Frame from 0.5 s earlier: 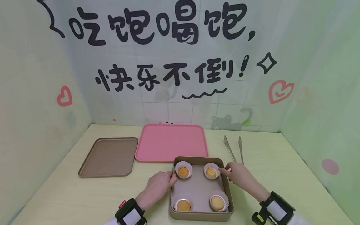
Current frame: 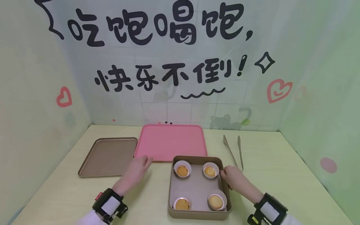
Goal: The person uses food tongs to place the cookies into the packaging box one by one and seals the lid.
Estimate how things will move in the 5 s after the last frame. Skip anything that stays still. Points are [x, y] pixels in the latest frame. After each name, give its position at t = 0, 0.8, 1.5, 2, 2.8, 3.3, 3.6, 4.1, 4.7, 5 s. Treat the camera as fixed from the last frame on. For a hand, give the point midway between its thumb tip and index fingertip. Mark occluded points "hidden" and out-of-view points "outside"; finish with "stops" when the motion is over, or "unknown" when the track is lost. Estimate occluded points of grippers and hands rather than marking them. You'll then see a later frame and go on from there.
square bronze metal lid: [110, 157] [110, 157] [110, 149] [111, 143] [178, 146] [190, 148] [194, 150] [197, 136] [196, 153] [198, 156]
left hand: [148, 161] [83, 165] unknown
right hand: [219, 172] [220, 173] [220, 173] [219, 173] [219, 172] [211, 148] [214, 150] [216, 145] [215, 144] [217, 147]

